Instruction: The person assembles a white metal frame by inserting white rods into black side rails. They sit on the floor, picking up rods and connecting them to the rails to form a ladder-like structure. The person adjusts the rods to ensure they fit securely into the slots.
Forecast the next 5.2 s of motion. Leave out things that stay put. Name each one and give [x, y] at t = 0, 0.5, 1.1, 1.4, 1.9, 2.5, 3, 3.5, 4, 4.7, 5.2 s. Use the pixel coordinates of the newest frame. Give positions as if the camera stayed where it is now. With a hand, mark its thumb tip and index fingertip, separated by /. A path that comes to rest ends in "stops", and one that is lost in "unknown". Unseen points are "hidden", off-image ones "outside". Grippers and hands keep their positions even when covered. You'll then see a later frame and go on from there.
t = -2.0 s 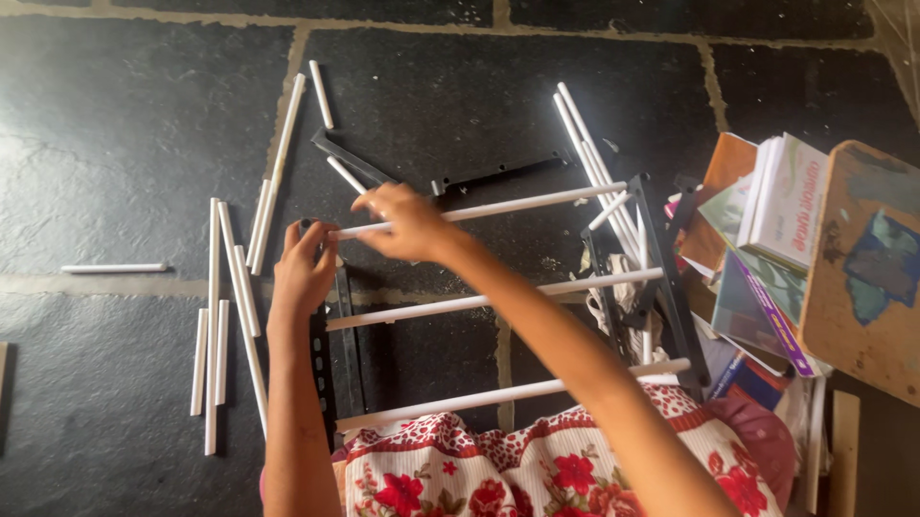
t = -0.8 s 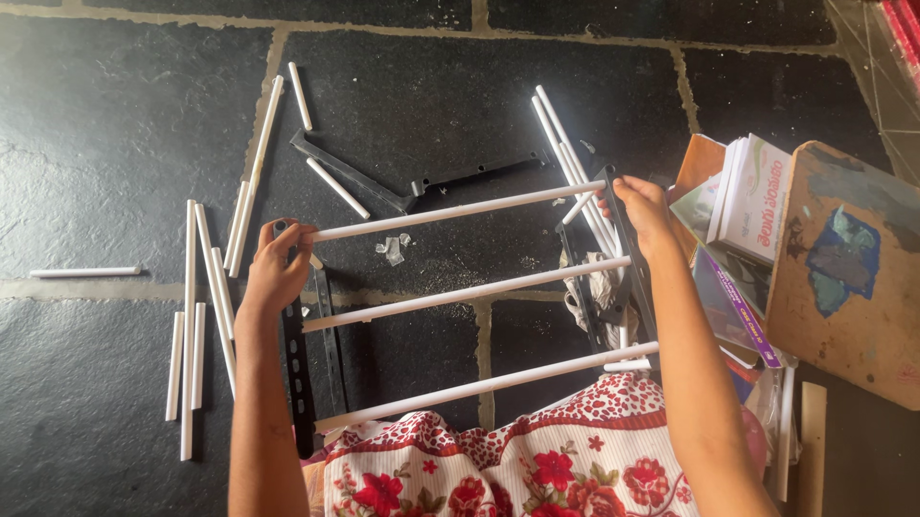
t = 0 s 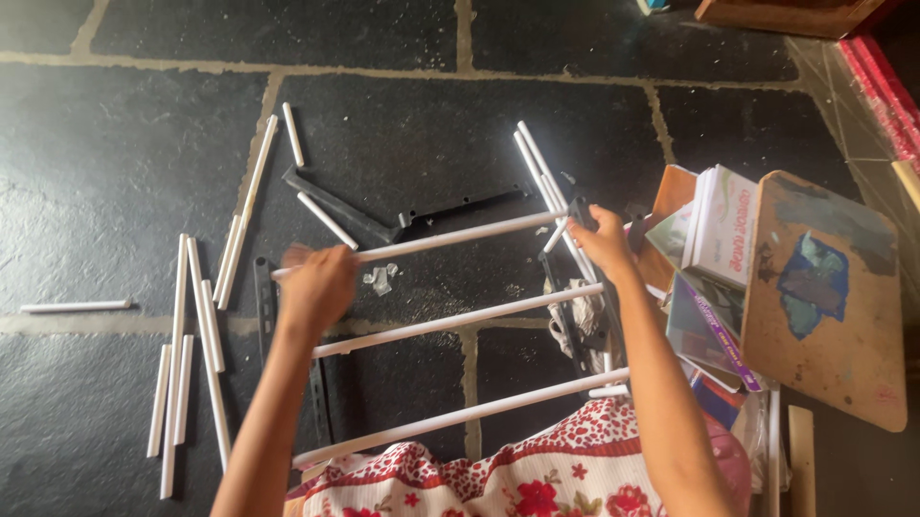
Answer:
black and white rack frame: [453, 322] [436, 324] [437, 323] [434, 326] [433, 326] [430, 326] [431, 325] [433, 320] [434, 321] stops
left hand: [353, 258]/[345, 268] [504, 228]/[493, 226] [500, 235]/[492, 233] [498, 230]/[491, 228] [497, 234]/[490, 232] [495, 232]/[485, 231] [496, 232]/[486, 229] [473, 234]/[460, 237] [472, 236]/[459, 232] [285, 258]/[280, 252] [291, 258]/[283, 253]

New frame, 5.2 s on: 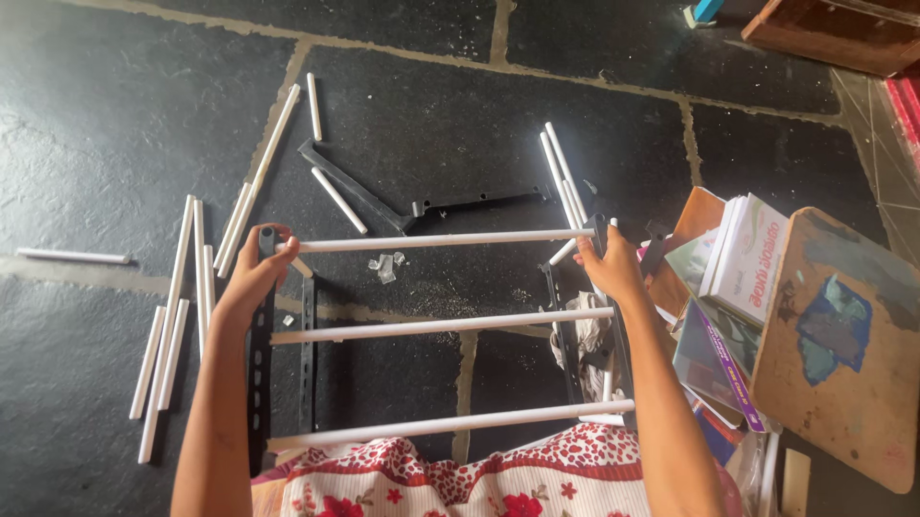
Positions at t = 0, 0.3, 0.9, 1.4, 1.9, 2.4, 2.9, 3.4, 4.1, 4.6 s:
black and white rack frame: [441, 326] [439, 329] [442, 325] [442, 334] [443, 336] [445, 334] [445, 334] [448, 330] [454, 334] [463, 328]
left hand: [298, 241]/[291, 235] [287, 243]/[282, 229] [243, 219]/[283, 228] [254, 201]/[303, 218] [252, 201]/[298, 214] [187, 191]/[224, 184] [163, 187]/[198, 189] [245, 183]/[262, 180] [262, 216]/[300, 217] [267, 212]/[303, 213]
right hand: [580, 237]/[588, 235] [576, 238]/[578, 233] [633, 211]/[612, 224] [618, 187]/[592, 222] [628, 185]/[593, 229] [642, 192]/[612, 186] [699, 171]/[644, 166] [664, 165]/[612, 161] [362, 254]/[352, 214] [331, 247]/[316, 229]

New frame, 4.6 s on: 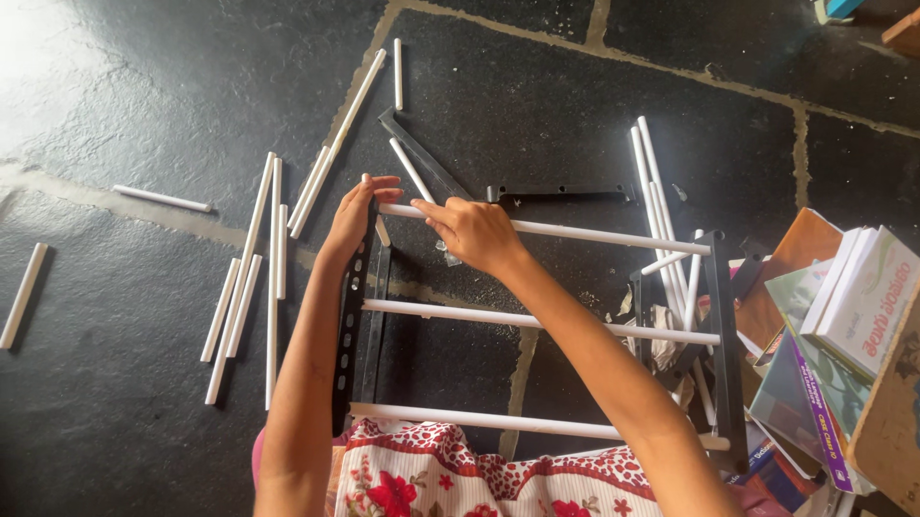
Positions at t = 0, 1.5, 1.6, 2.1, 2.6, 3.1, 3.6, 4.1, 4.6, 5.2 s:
black and white rack frame: [539, 323] [531, 329] [531, 325] [529, 330] [535, 330] [529, 330] stops
long white rod: [543, 228] [540, 226] [547, 221] [538, 237] [538, 238] [535, 242] [533, 243] [526, 249] [541, 239] [533, 250]
left hand: [365, 179]/[396, 184] [470, 222]/[432, 223] [473, 211]/[460, 197] [485, 234]/[446, 242] [491, 235]/[479, 220] [506, 233]/[460, 251] [538, 254]/[517, 240] [538, 253]/[503, 264] [575, 251]/[556, 240] [576, 248]/[532, 265]
right hand: [426, 223]/[414, 203] [705, 221]/[703, 231] [713, 222]/[706, 234] [707, 229]/[700, 238] [698, 229]/[703, 233] [699, 230]/[695, 232] stops

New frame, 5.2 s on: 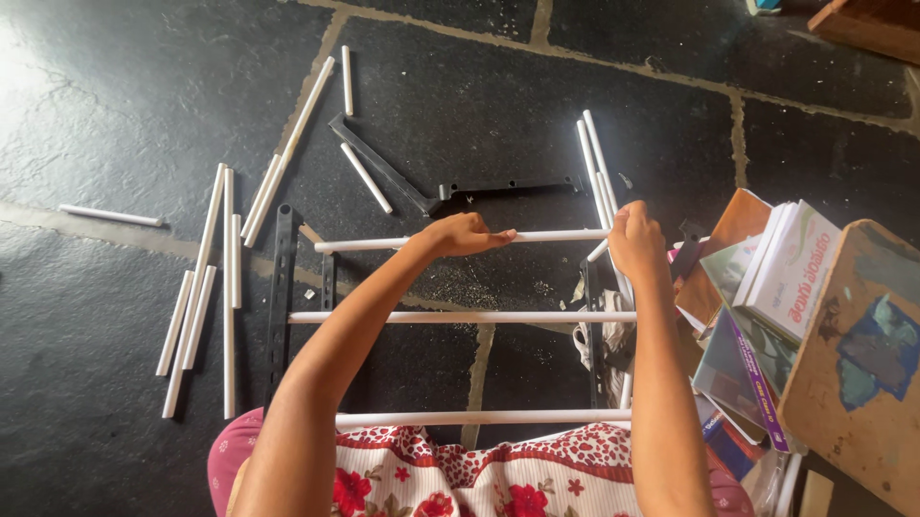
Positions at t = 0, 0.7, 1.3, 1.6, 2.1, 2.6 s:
long white rod: [463, 240] [452, 260] [437, 274] [444, 275] stops
long white rod: [602, 207] [602, 207] [602, 207] [602, 207] [602, 207] [706, 126]
left hand: [513, 237]/[474, 256] [551, 245]/[515, 267] [441, 202]/[416, 198] [394, 221]/[381, 199] [283, 277]/[275, 266] [282, 276]/[281, 275]
right hand: [622, 213]/[625, 214] [622, 209]/[627, 213] [631, 203]/[625, 209] [643, 232]/[639, 241] [612, 266]/[617, 273] [669, 201]/[663, 183]

